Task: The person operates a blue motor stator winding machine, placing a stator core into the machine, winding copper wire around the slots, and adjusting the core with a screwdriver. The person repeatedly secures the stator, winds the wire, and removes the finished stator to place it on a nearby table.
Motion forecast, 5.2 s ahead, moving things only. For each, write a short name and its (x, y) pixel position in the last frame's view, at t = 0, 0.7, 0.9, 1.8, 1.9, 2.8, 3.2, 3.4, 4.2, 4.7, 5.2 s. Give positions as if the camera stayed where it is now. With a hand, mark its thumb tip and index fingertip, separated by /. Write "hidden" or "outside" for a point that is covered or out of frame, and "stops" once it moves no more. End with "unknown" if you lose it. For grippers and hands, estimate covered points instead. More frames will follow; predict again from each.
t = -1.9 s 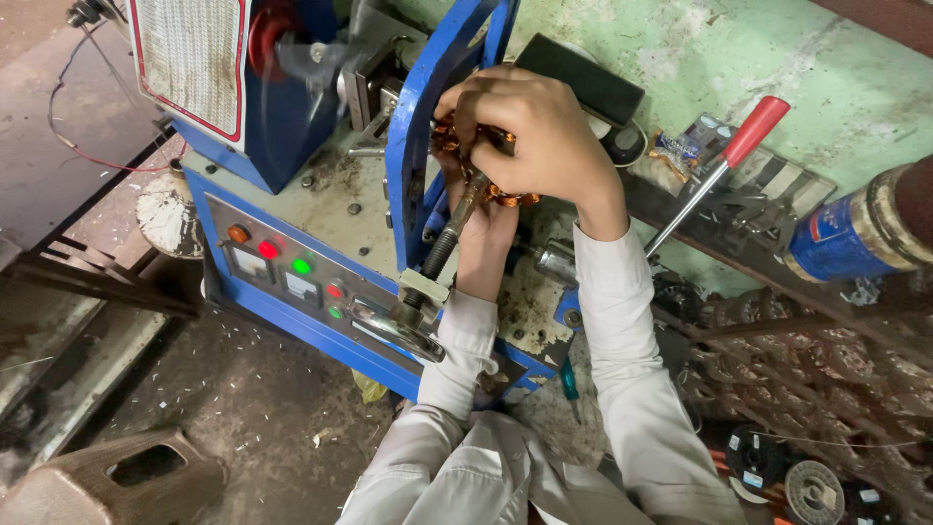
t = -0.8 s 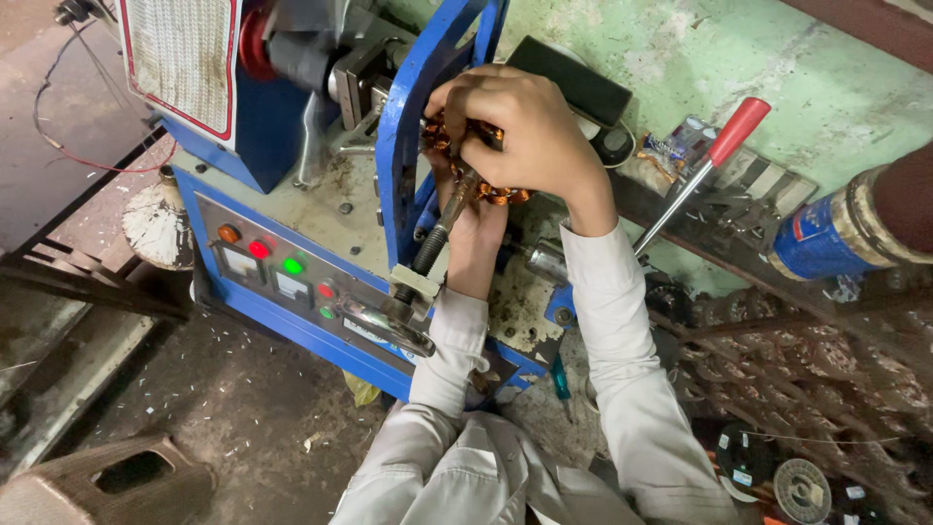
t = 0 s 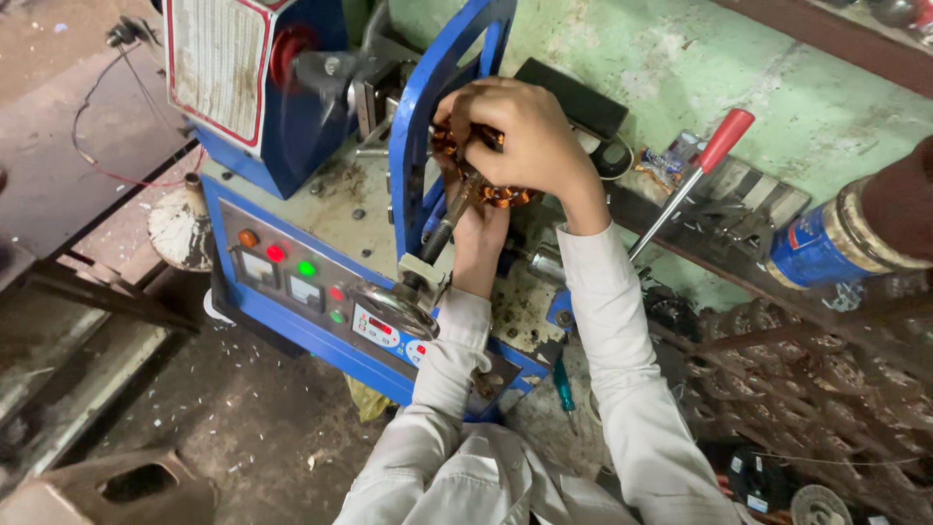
metal lever with red handle: (694, 178) (694, 178) (694, 178) (694, 178) (694, 178) (694, 178) (694, 178) (694, 178) (694, 178) (690, 193) (685, 279)
left hand: (438, 157)/(461, 128) (439, 160)/(462, 131) (440, 161)/(463, 130) (441, 162)/(463, 132) (440, 162)/(464, 133) (503, 272)/(493, 230) (348, 232)/(357, 222) (417, 193)/(417, 181) (526, 252)/(448, 205) (554, 207)/(455, 168) (552, 192)/(462, 149)
right hand: (475, 139)/(465, 135) (479, 142)/(468, 137) (479, 145)/(470, 138) (480, 143)/(467, 138) (479, 143)/(470, 140) (476, 141)/(471, 141) (475, 137)/(468, 137) (473, 143)/(464, 138) (732, 128)/(745, 131) (773, 66)/(748, 103) (789, 193)/(749, 257)

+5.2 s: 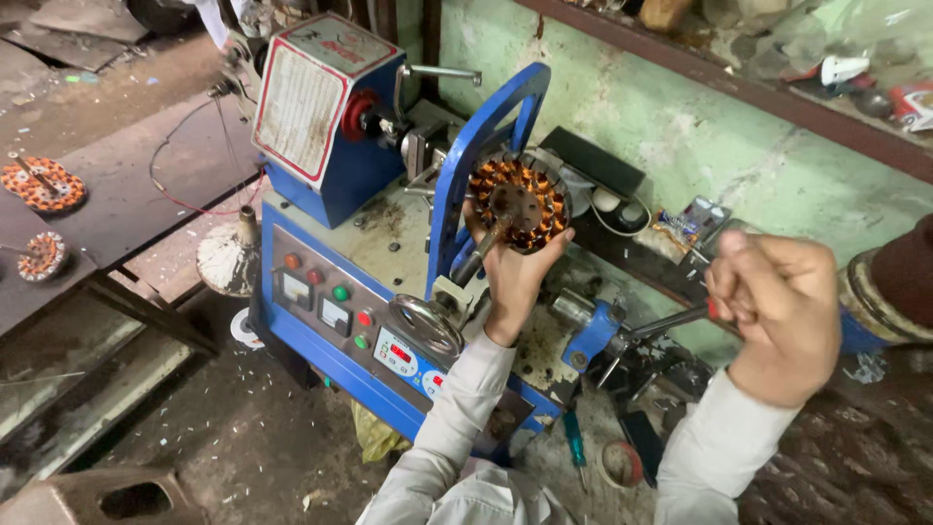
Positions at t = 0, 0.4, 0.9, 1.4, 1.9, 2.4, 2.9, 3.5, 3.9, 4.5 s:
metal lever with red handle: (685, 316) (623, 414) (629, 380) (630, 357) (651, 378) (673, 385) (646, 365) (653, 264) (662, 268) (626, 256)
left hand: (570, 234)/(495, 192) (569, 248)/(474, 195) (566, 254)/(484, 184) (553, 254)/(485, 179) (556, 252)/(488, 182) (558, 246)/(486, 181) (556, 249)/(491, 184) (549, 248)/(493, 186) stops
right hand: (767, 239)/(738, 294) (582, 499)/(606, 498) (694, 438)/(667, 432) (737, 399)/(703, 408) (730, 430)/(718, 429) (768, 454)/(730, 444) (691, 425)/(689, 432) (750, 222)/(745, 272) (757, 217)/(748, 274) (692, 212)/(703, 233)

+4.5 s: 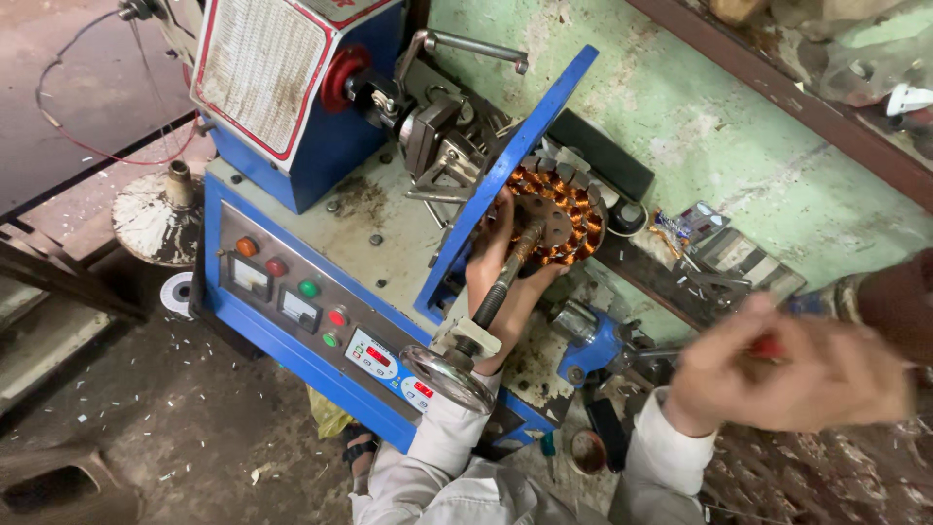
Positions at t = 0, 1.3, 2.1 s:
metal lever with red handle: (722, 351) (742, 235) (742, 235)
right hand: (772, 268)/(778, 293) (614, 107)/(635, 119) (609, 94)/(623, 113)

